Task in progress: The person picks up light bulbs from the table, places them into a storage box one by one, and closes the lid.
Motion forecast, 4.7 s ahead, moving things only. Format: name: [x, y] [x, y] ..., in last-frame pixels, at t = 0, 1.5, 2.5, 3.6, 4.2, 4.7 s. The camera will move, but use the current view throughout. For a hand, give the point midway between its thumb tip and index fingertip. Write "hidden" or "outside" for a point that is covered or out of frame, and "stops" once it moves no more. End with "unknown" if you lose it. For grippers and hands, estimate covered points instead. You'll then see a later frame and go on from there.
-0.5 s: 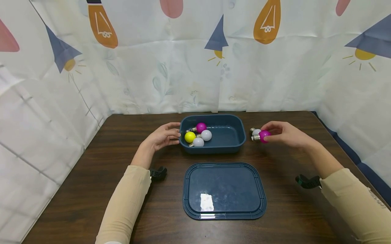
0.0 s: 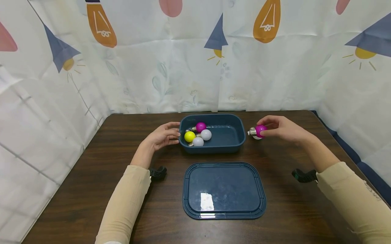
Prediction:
magenta light bulb: [260, 131] [245, 123] [234, 127] [224, 129] [219, 131] [217, 133]
right hand: [255, 130] [239, 122] [228, 125] [217, 128] [213, 129] [210, 131]

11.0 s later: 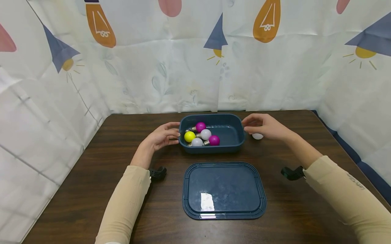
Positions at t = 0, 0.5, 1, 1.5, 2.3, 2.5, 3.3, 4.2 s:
right hand: [239, 127] [247, 126] [252, 126] [255, 126] [253, 129] [252, 131] [249, 133] [251, 129]

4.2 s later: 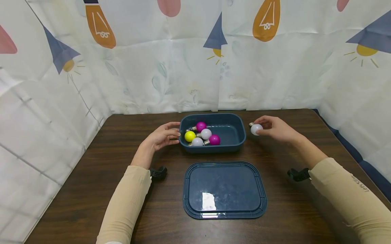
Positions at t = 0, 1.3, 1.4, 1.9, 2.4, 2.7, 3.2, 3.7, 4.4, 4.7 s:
white light bulb: [256, 129] [251, 119] [250, 119] [240, 118] [234, 120] [230, 121] [225, 123] [219, 126] [216, 129] [214, 131]
right hand: [251, 128] [246, 117] [244, 118] [235, 117] [228, 119] [224, 120] [220, 122] [214, 125] [210, 128] [210, 127]

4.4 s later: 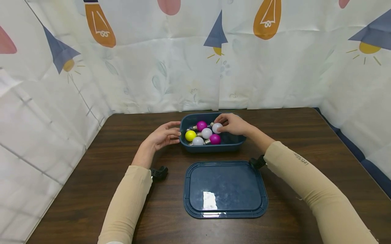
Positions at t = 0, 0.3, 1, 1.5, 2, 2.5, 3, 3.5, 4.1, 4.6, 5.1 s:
left hand: [174, 128] [174, 128] [173, 128] [173, 131] [172, 136] [173, 144] [175, 152] [176, 156] [177, 162] stops
right hand: [210, 127] [211, 127] [217, 125] [226, 124] [242, 122] [253, 133] [257, 144] [257, 155] [253, 161] stops

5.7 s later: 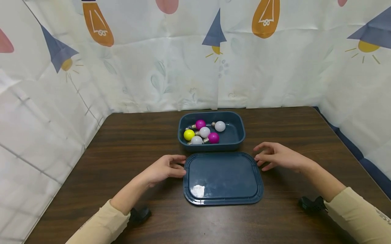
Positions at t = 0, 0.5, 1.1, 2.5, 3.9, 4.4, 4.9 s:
dark blue plastic box lid: [223, 178] [223, 176] [223, 176] [222, 177] [223, 156] [223, 148] [221, 140]
left hand: [179, 166] [180, 168] [180, 169] [175, 167] [174, 150] [174, 142] [174, 137]
right hand: [252, 155] [252, 154] [252, 155] [253, 161] [254, 140] [252, 133] [252, 128]

